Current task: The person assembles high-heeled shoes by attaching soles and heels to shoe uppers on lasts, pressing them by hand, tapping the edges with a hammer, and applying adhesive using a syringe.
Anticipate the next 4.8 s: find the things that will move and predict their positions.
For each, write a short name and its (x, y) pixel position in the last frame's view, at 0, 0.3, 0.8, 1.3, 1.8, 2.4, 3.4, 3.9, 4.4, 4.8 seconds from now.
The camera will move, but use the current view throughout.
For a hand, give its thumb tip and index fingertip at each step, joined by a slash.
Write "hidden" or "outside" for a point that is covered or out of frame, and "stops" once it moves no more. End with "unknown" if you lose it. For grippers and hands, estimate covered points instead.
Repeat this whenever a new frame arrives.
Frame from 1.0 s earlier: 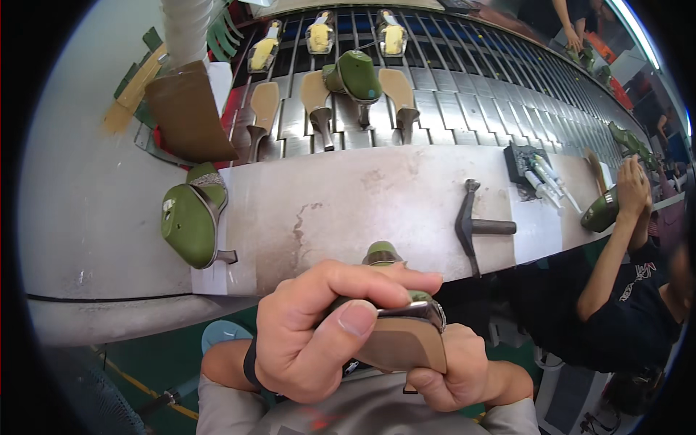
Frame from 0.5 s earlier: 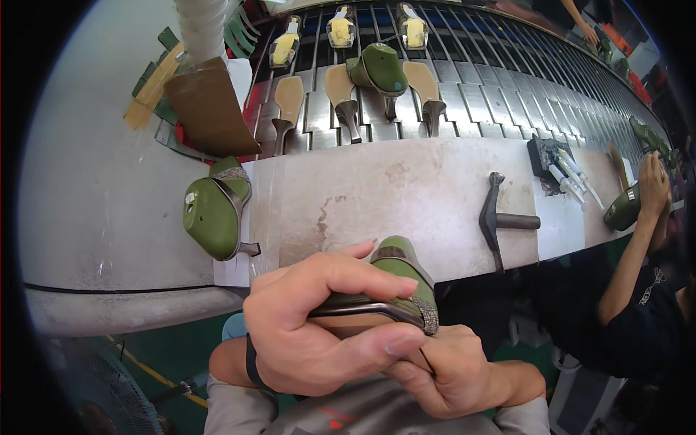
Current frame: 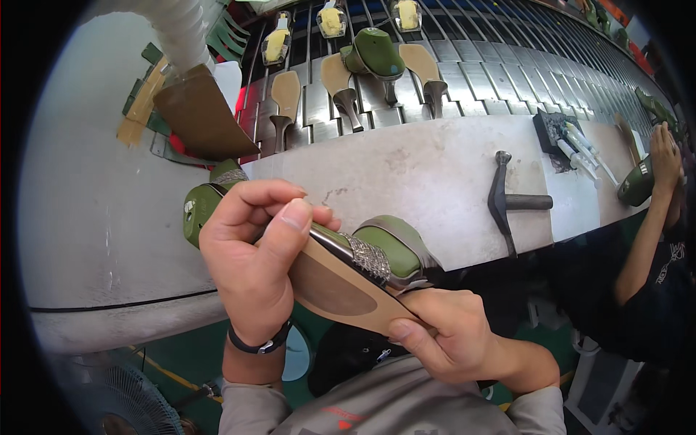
green high-heeled shoe on last with tan sole: (364, 272) (358, 271) (361, 273) (460, 229) (389, 237) (367, 232) (377, 215) stops
left hand: (301, 205)/(301, 191) (274, 212)/(278, 199) (269, 217)/(274, 206) (328, 165)/(378, 175) (349, 152)/(395, 176) (310, 156)/(391, 179) (374, 122)/(395, 139) (388, 131)/(397, 144) stops
right hand: (384, 328)/(389, 312) (375, 311)/(400, 317) (383, 313)/(417, 305) (556, 195)/(533, 175) (405, 257)/(410, 199) (411, 250)/(373, 217) (383, 171)/(381, 153) (383, 181)/(410, 176) (383, 206)/(415, 212) (383, 212)/(417, 216)

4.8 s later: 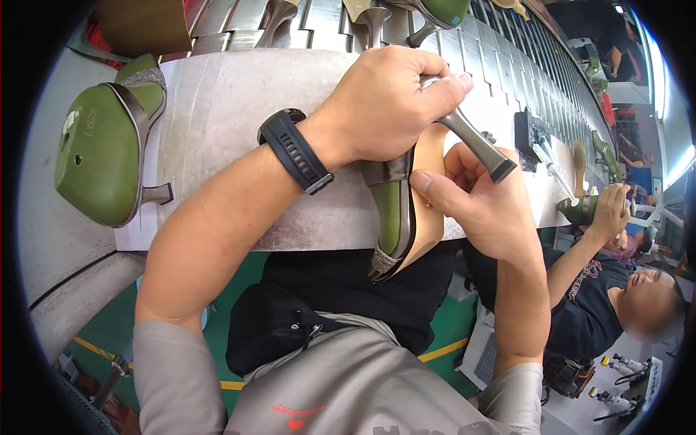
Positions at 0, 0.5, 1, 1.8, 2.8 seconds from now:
green high-heeled shoe on last with tan sole: (407, 183) (402, 171) (382, 175) (386, 165) (390, 165)
left hand: (462, 84)/(443, 95) (414, 64)/(405, 75) (339, 221)/(328, 182) (342, 208)/(345, 200) (363, 196)/(382, 127)
right hand: (415, 176)/(451, 191) (403, 154)/(436, 156) (401, 207)/(418, 189) (383, 201)/(412, 194) (406, 199)/(422, 195)

